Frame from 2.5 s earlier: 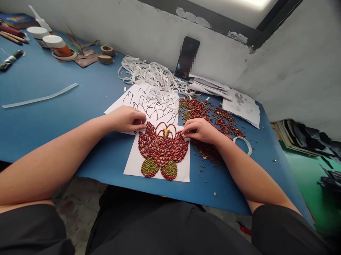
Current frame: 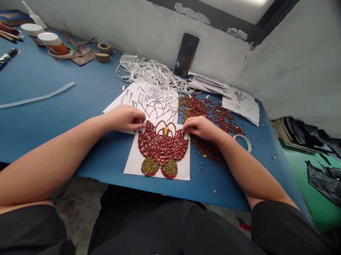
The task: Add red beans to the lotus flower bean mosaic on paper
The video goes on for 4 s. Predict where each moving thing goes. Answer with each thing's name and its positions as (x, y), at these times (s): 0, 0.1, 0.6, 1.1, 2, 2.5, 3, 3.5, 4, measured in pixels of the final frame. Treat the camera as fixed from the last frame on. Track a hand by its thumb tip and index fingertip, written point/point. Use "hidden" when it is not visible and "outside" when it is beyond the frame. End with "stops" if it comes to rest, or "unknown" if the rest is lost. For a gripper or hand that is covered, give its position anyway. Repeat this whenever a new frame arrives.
right hand: (184, 130)/(183, 134) (184, 130)/(183, 135) (184, 130)/(182, 132) (186, 132)/(182, 135) (184, 129)/(181, 130) (184, 129)/(181, 131) (202, 111)/(197, 111) (200, 111)/(197, 106) (199, 112)/(195, 111)

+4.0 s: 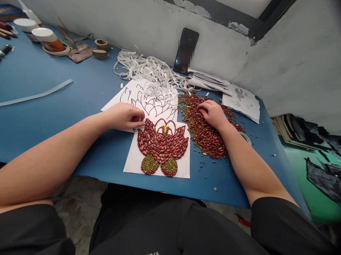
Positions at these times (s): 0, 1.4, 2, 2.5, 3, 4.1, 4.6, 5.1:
red bean: (198, 108) (170, 132) stops
right hand: (199, 110)/(195, 109) (172, 131)/(171, 134) (171, 130)/(169, 135) (170, 129)/(168, 134) (175, 132)/(169, 135) (196, 112)/(193, 110) (191, 114)/(189, 115) (191, 115)/(188, 116)

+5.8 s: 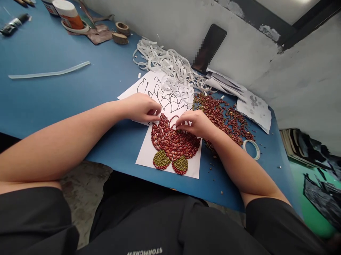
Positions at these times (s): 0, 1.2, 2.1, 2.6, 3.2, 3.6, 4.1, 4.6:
right hand: (176, 127)/(176, 129) (177, 126)/(175, 131) (215, 118)/(211, 118) (211, 119)/(210, 120) (219, 119)/(213, 120) (209, 109)/(206, 109) (207, 108)/(203, 109) (235, 108)/(234, 105)

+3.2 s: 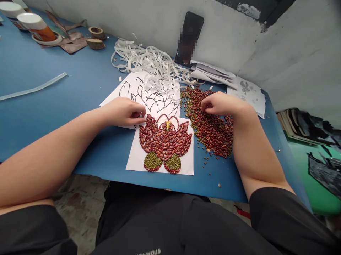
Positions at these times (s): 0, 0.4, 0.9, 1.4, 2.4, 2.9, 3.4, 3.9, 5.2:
red bean: hidden hidden hidden hidden hidden hidden (211, 139) (196, 126) (174, 128)
right hand: (209, 111)/(203, 114) (198, 102)/(195, 104) (196, 102)/(193, 104) (222, 98)/(221, 95) (209, 152)/(205, 153) (210, 147)/(207, 148) (217, 140)/(210, 144) (199, 127)/(198, 127) (174, 128)/(175, 131)

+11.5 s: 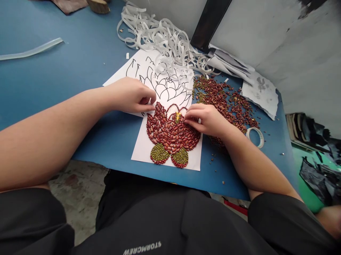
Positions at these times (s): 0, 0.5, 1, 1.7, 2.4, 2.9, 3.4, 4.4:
right hand: (185, 120)/(186, 124) (186, 120)/(185, 123) (186, 122)/(184, 125) (189, 123)/(184, 126) (217, 108)/(213, 109) (222, 104)/(219, 103) (215, 96)/(207, 92) (225, 92)/(224, 86)

